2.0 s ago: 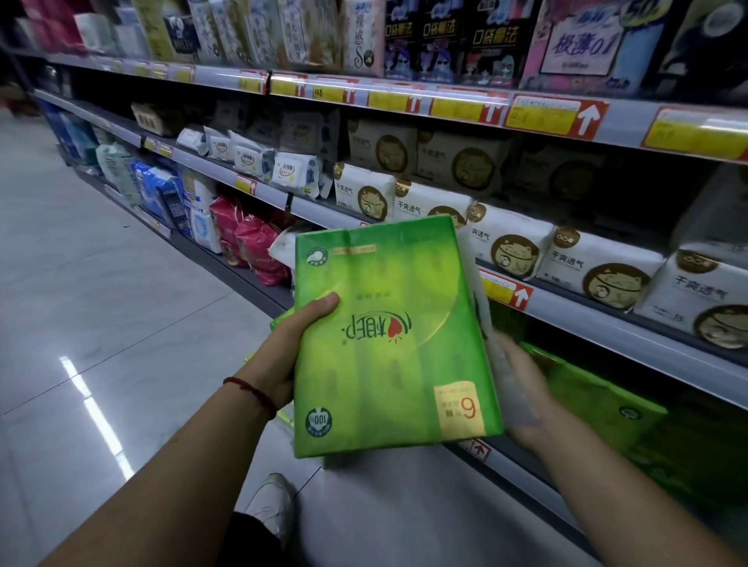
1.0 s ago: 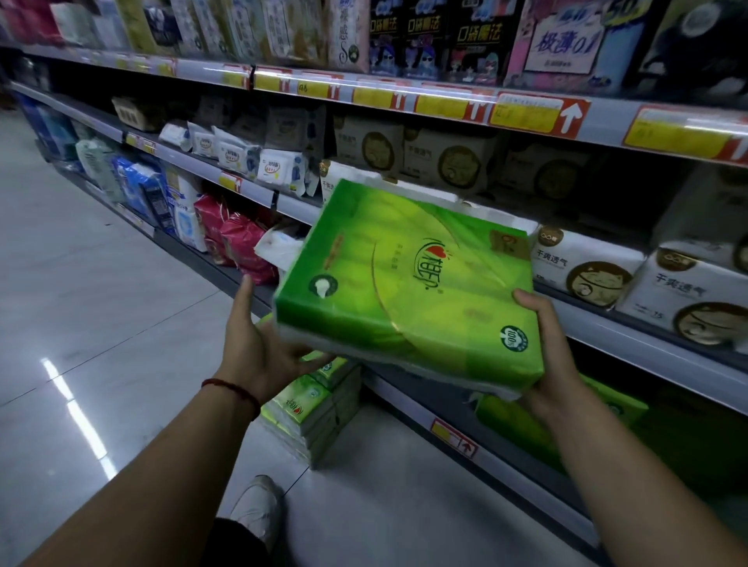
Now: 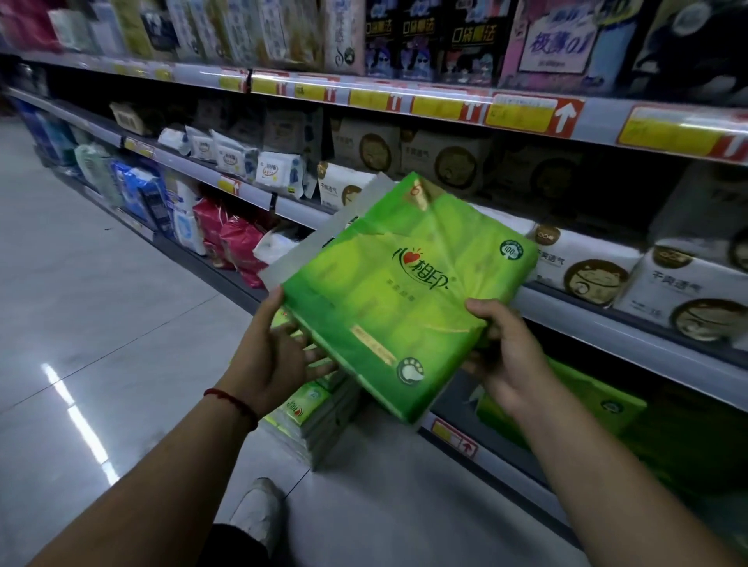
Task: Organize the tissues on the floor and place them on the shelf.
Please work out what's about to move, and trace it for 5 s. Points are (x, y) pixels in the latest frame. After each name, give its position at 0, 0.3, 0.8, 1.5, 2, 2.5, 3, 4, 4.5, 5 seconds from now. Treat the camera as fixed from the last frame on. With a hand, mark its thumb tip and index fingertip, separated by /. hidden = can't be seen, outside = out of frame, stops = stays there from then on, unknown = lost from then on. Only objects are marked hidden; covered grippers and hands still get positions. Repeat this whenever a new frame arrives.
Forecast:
large green tissue multipack: (407, 292) (404, 337) (416, 366) (422, 328) (436, 331) (452, 343) stops
large green tissue multipack: (588, 409) (588, 409) (588, 409) (588, 409) (588, 409) (588, 409) (560, 409) (563, 408) (559, 400) (559, 400)
left hand: (298, 292)/(323, 303) (360, 325)/(359, 316) (387, 325)/(380, 335) (392, 309)/(391, 315) (414, 296)/(414, 311) (424, 300)/(430, 316) (426, 327)/(425, 324) (442, 321)/(446, 336) (461, 375)/(439, 355) (304, 391)/(286, 353)
right hand: (464, 309)/(467, 292) (460, 342)/(474, 299) (448, 389)/(467, 343) (437, 366)/(470, 324) (437, 364)/(472, 343) (479, 377)/(493, 361) (561, 414)/(586, 413) (550, 405)/(558, 393) (516, 402)/(538, 386) (375, 391)/(389, 345)

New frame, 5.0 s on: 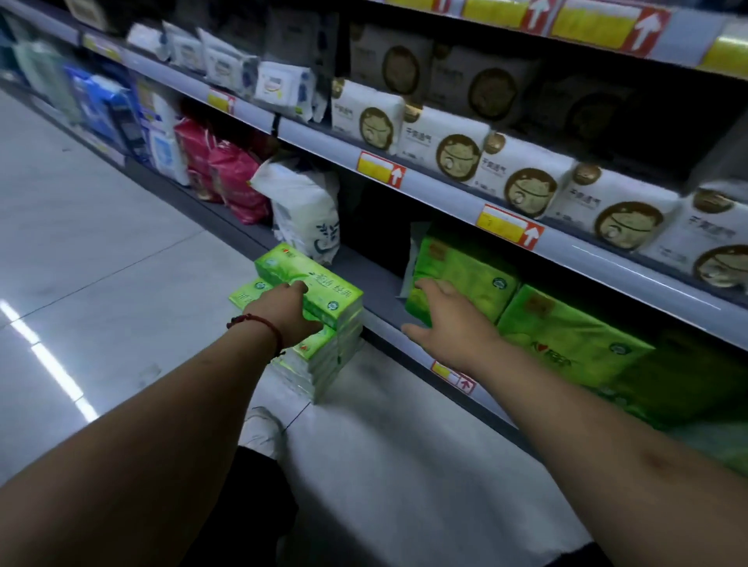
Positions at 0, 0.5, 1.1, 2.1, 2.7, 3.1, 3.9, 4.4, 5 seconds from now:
slim green tissue pack: (310, 284) (309, 282) (320, 285) (290, 242) (292, 233) (250, 247) (288, 251) (310, 264) (354, 260)
left hand: (324, 324)/(302, 286) (302, 295)/(284, 293) (336, 282)/(331, 298) (188, 209)/(197, 209) (285, 235)/(284, 229) (224, 215)/(229, 227) (270, 256)/(271, 275) (272, 286)/(277, 294) (329, 270)/(323, 276)
right hand: (404, 324)/(417, 281) (329, 301)/(343, 274) (338, 291)/(348, 289) (372, 224)/(366, 226) (374, 205)/(369, 214) (302, 291)/(314, 286) (285, 290)/(289, 280) (285, 303)/(292, 304) (334, 284)/(338, 285)

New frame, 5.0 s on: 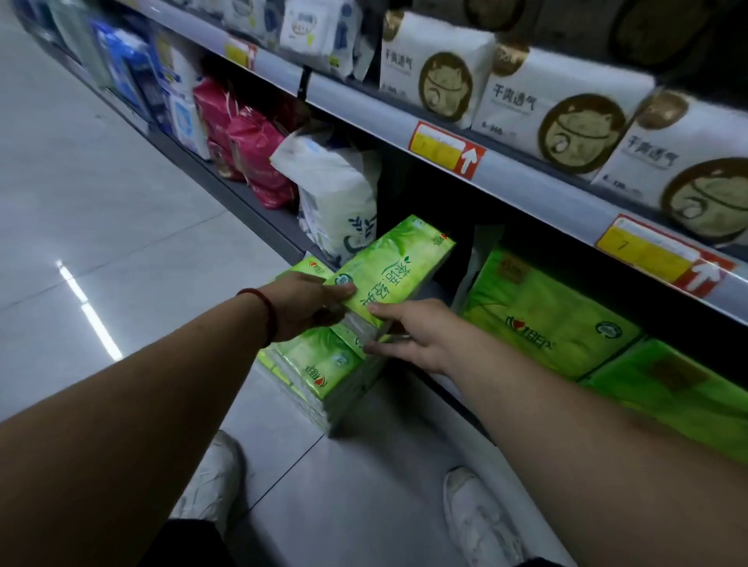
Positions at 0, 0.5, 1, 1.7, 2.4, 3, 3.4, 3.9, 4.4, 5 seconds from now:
slim green tissue pack: (392, 271) (435, 289) (448, 288) (449, 287) (440, 277) (445, 289) stops
slim green tissue pack: (313, 354) (313, 354) (313, 354) (313, 354) (313, 354) (285, 341) (241, 333) (190, 344) (304, 261) (360, 269)
left hand: (356, 289)/(347, 294) (405, 282)/(398, 297) (435, 299)/(419, 290) (428, 317)/(428, 296) (371, 298)/(366, 281) (295, 342)/(279, 357) (241, 342)/(231, 343) (138, 343)/(157, 353) (182, 294)/(210, 288) (278, 244)/(280, 252)
right hand: (362, 312)/(368, 313) (411, 299)/(423, 315) (426, 311)/(425, 314) (435, 326)/(441, 303) (411, 290)/(427, 275) (309, 338)/(319, 318) (263, 334)/(274, 323) (234, 310)/(249, 304) (425, 222)/(412, 227) (432, 289)/(434, 290)

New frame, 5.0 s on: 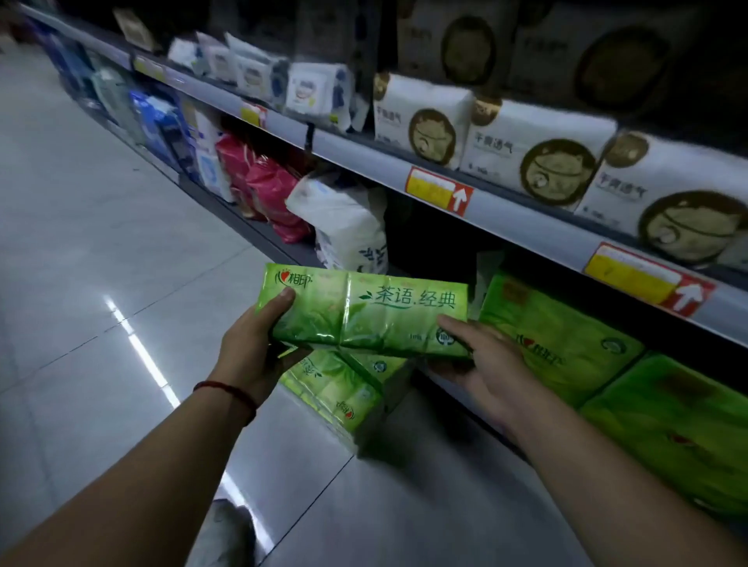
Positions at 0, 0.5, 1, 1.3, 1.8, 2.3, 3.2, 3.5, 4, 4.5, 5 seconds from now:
slim green tissue pack: (365, 311) (373, 279) (338, 273) (317, 294) (337, 260) (364, 277) (371, 286) (395, 287) (425, 283) stops
left hand: (293, 293)/(296, 297) (310, 253)/(316, 260) (258, 252)/(275, 252) (241, 266)/(272, 273) (270, 247)/(294, 252) (295, 311)/(321, 313) (332, 319)/(336, 310) (377, 293)/(373, 295) (400, 301)/(396, 294) (400, 301)/(397, 285) (349, 295)/(349, 282)
right hand: (433, 321)/(438, 319) (435, 305)/(442, 308) (410, 296)/(446, 291) (394, 323)/(403, 324) (420, 240)/(421, 251) (407, 234)/(402, 248) (349, 322)/(376, 320) (383, 310)/(400, 312) (417, 307)/(427, 317) (426, 326)/(427, 317) (408, 322)/(420, 329)

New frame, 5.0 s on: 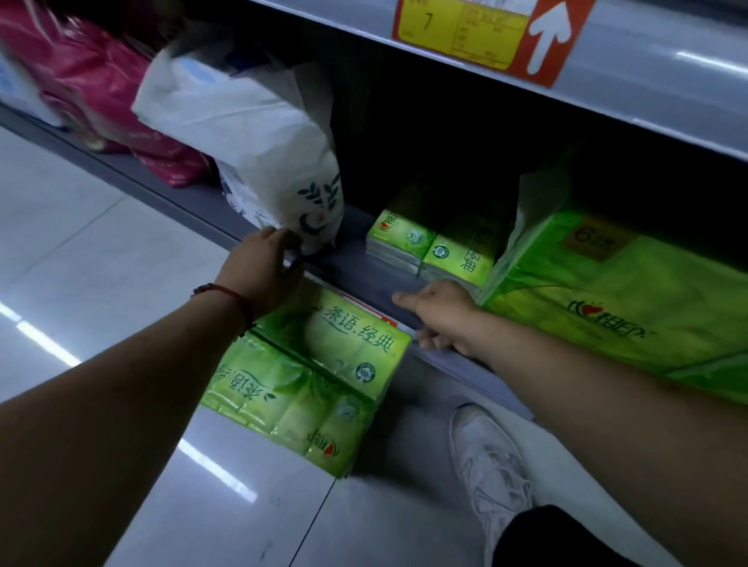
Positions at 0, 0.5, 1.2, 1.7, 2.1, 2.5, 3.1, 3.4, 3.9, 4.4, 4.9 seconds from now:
slim green tissue pack: (327, 327) (320, 315) (240, 103) (230, 213) (225, 184) (187, 150) (212, 177) (264, 218) (365, 258) (438, 227) (362, 326)
left hand: (296, 266)/(293, 244) (252, 302)/(232, 297) unknown
right hand: (395, 295)/(413, 302) (373, 339)/(390, 333) outside outside outside (558, 352)/(568, 271) (412, 406)/(450, 327) (351, 454)/(392, 375) unknown

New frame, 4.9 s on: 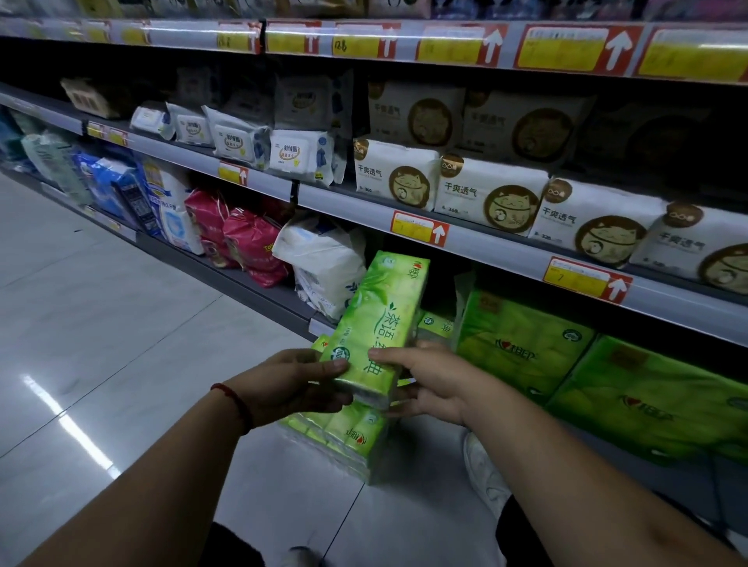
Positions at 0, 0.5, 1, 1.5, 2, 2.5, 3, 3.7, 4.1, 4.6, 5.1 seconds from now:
slim green tissue pack: (378, 324) (409, 328) (429, 322) (435, 319) (440, 313) (439, 310) (438, 310) (437, 317) stops
slim green tissue pack: (345, 427) (345, 427) (345, 427) (345, 427) (345, 427) (345, 427) (345, 427) (345, 427) (317, 376) (307, 384) (261, 323)
left hand: (351, 368)/(350, 372) (394, 347)/(391, 359) (416, 336)/(411, 339) (426, 324)/(410, 332) (424, 323)/(417, 323) (415, 324)/(416, 317) (428, 345)/(431, 328) (316, 360)/(316, 350) (288, 376)/(274, 369) (297, 377)/(283, 390) (259, 328)/(263, 333)
right hand: (365, 363)/(373, 355) (410, 360)/(414, 357) (430, 339)/(431, 341) (434, 325)/(441, 347) (444, 328)/(440, 357) (437, 344)/(440, 328) (433, 345)/(436, 335) (399, 358)/(402, 362) (365, 413)/(377, 420) (361, 416)/(365, 415) (352, 338)/(362, 335)

